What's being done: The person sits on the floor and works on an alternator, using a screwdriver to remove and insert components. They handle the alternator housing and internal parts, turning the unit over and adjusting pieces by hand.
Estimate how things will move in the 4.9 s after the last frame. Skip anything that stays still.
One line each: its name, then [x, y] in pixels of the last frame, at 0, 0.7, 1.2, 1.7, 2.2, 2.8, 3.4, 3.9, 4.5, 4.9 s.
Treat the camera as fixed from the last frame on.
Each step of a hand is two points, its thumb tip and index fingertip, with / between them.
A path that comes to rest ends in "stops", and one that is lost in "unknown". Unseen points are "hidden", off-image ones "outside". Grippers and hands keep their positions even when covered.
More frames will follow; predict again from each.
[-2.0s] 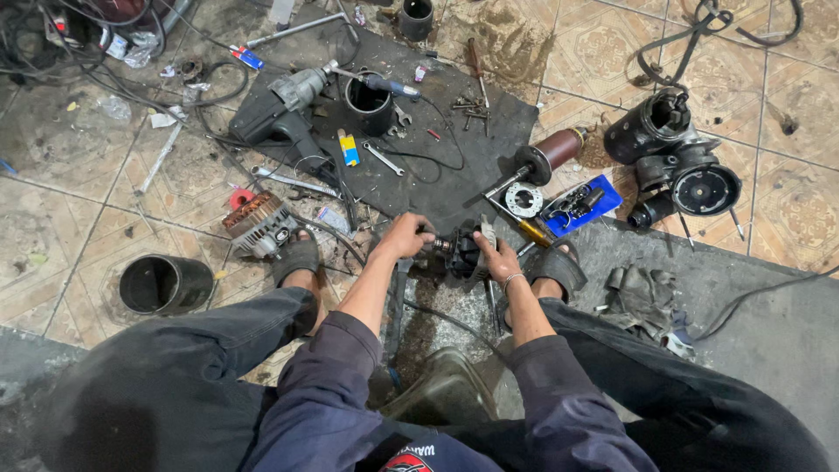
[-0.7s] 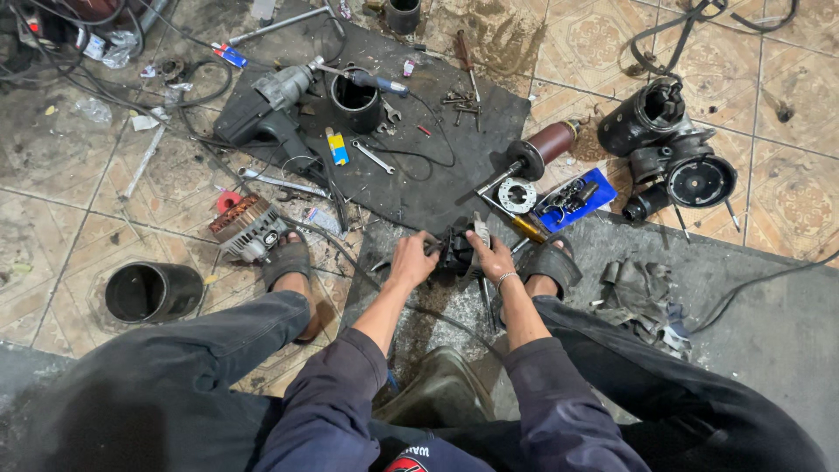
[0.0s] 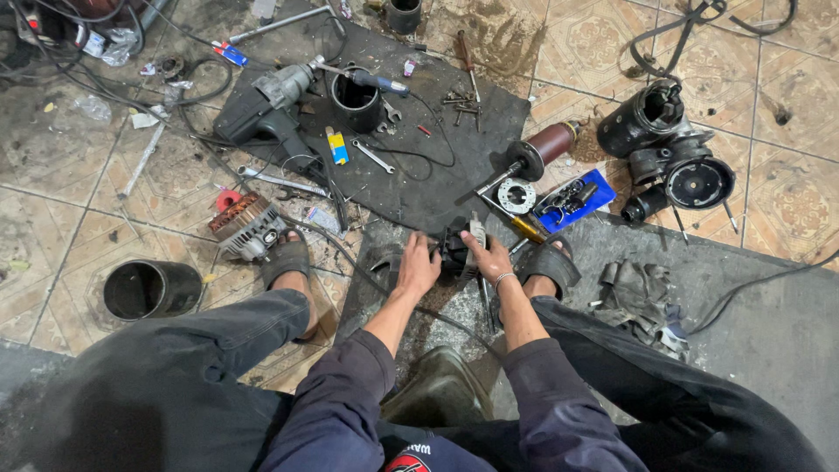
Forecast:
small dark piece of sandpaper: [433, 246] [438, 252] [437, 252] [433, 258] [444, 257] [441, 258] [445, 256] [441, 254] [439, 252] [426, 229]
left hand: [438, 251]/[430, 241] [444, 254]/[436, 241] [443, 257]/[435, 242] [438, 260]/[431, 254] [451, 259]/[442, 244] [447, 261]/[440, 252] [453, 259]/[444, 249] [448, 258]/[441, 252] [446, 256]/[440, 245] [437, 233]/[432, 225]
right hand: [462, 231]/[482, 236] [495, 237]/[481, 232] [499, 234]/[491, 258] [497, 235]/[485, 250] [502, 250]/[490, 250] [502, 243]/[490, 241] [505, 247]/[492, 247] [499, 246]/[486, 249] [496, 225]/[491, 251] [474, 229]/[479, 242]

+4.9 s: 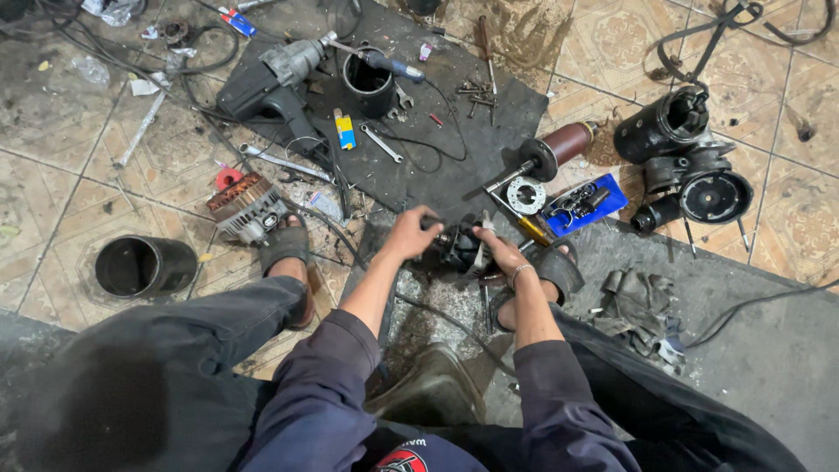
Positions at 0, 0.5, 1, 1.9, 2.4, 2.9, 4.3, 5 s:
small dark piece of sandpaper: [430, 222] [436, 218] [437, 222] [433, 247] [429, 249] [432, 254] [437, 257] [451, 258]
left hand: [441, 227]/[436, 218] [438, 222]/[445, 212] [451, 220]/[447, 215] [440, 252]/[440, 242] [439, 253]/[436, 244] [441, 258]/[437, 249] [442, 252]/[439, 241] [469, 257]/[443, 242]

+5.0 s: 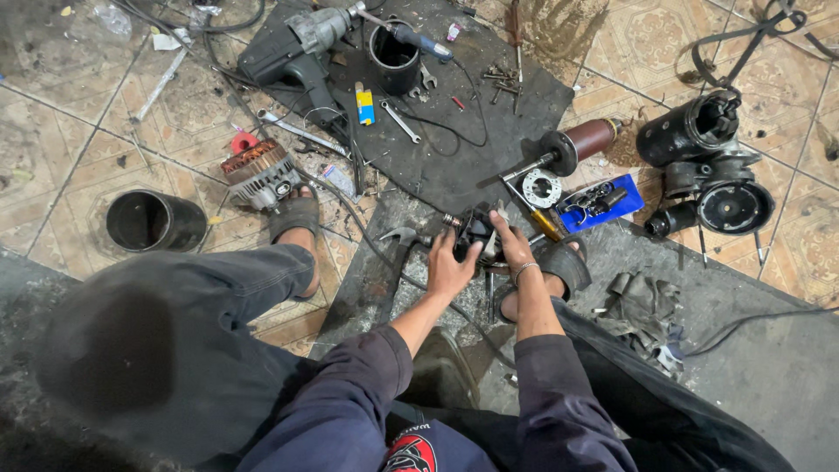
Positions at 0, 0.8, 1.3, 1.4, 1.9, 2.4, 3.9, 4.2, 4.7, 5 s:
alternator rotor with silver housing: [478, 235] [473, 235] [468, 235] [469, 234] [475, 238] [474, 238] [495, 229] [489, 237] [466, 246] [466, 245]
small dark piece of sandpaper: [459, 245] [438, 207] [439, 208] [442, 206] [447, 209] [454, 215] [461, 211] [454, 223] [436, 226] [431, 225]
left hand: [477, 246]/[452, 229] [444, 209]/[438, 202] [445, 210]/[441, 196] [446, 210]/[443, 197] [453, 213]/[455, 202] [458, 215]/[466, 211] [480, 209]/[467, 211] [471, 219]/[462, 216] [450, 223]/[429, 220] [442, 214]/[435, 214]
right hand: [495, 211]/[503, 224] [491, 208]/[498, 222] [480, 210]/[511, 228] [480, 209]/[519, 222] [491, 211]/[506, 224] [488, 213]/[499, 227] [516, 205]/[515, 210] [501, 211]/[513, 216] [481, 225]/[481, 235] [476, 219]/[485, 232]

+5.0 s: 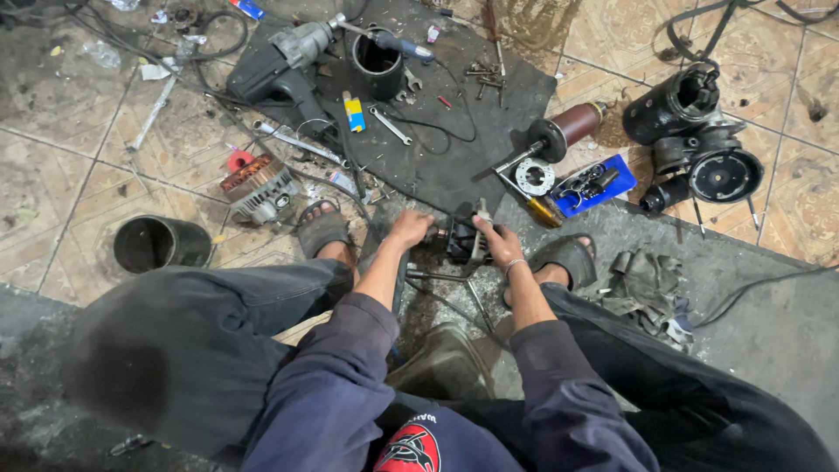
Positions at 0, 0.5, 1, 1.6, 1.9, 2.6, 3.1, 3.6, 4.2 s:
small dark piece of sandpaper: [430, 224] [426, 212] [432, 223] [430, 225] [433, 239] [444, 248] [439, 247] [443, 248] [424, 227]
left hand: [440, 212]/[433, 214] [443, 221]/[429, 193] [442, 230]/[439, 219] [441, 233]/[431, 206] [441, 240]/[435, 232] [450, 248]/[440, 238] [444, 243]/[440, 234] [446, 245]/[442, 234] [435, 225]/[430, 222]

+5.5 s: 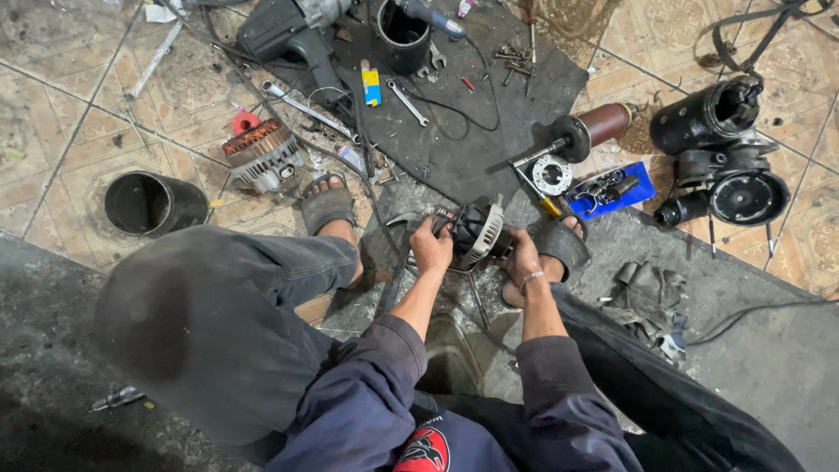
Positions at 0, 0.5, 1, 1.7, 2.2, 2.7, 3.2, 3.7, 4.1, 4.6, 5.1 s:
right hand: [511, 220]/[492, 219] [511, 224]/[498, 227] [507, 230]/[496, 236] [506, 224]/[496, 237] [507, 223]/[497, 232] [509, 228]/[510, 229] [514, 225]/[497, 240] [517, 221]/[496, 247] [509, 226]/[497, 234] [511, 223]/[497, 231] [505, 217]/[490, 227]

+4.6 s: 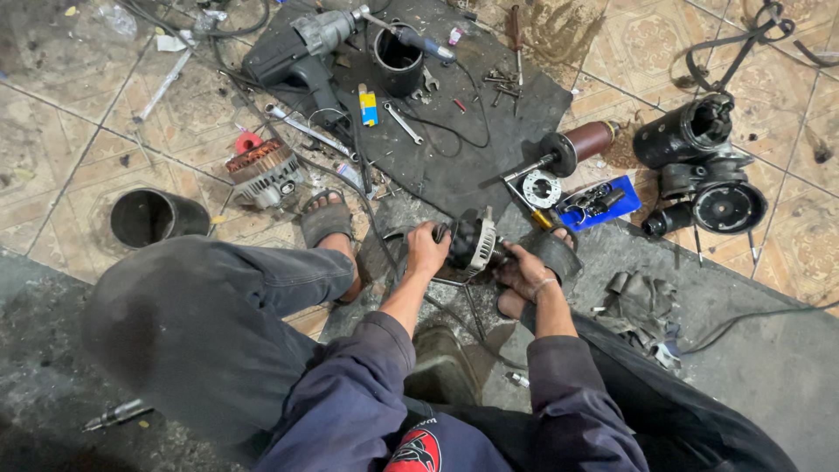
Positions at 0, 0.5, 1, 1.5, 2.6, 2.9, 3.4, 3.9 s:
right hand: [504, 238]/[491, 245] [498, 232]/[484, 241] [510, 240]/[502, 244] [511, 234]/[485, 254] [495, 244]/[488, 257] [506, 240]/[491, 253] [508, 230]/[498, 261] [504, 245]/[492, 245]

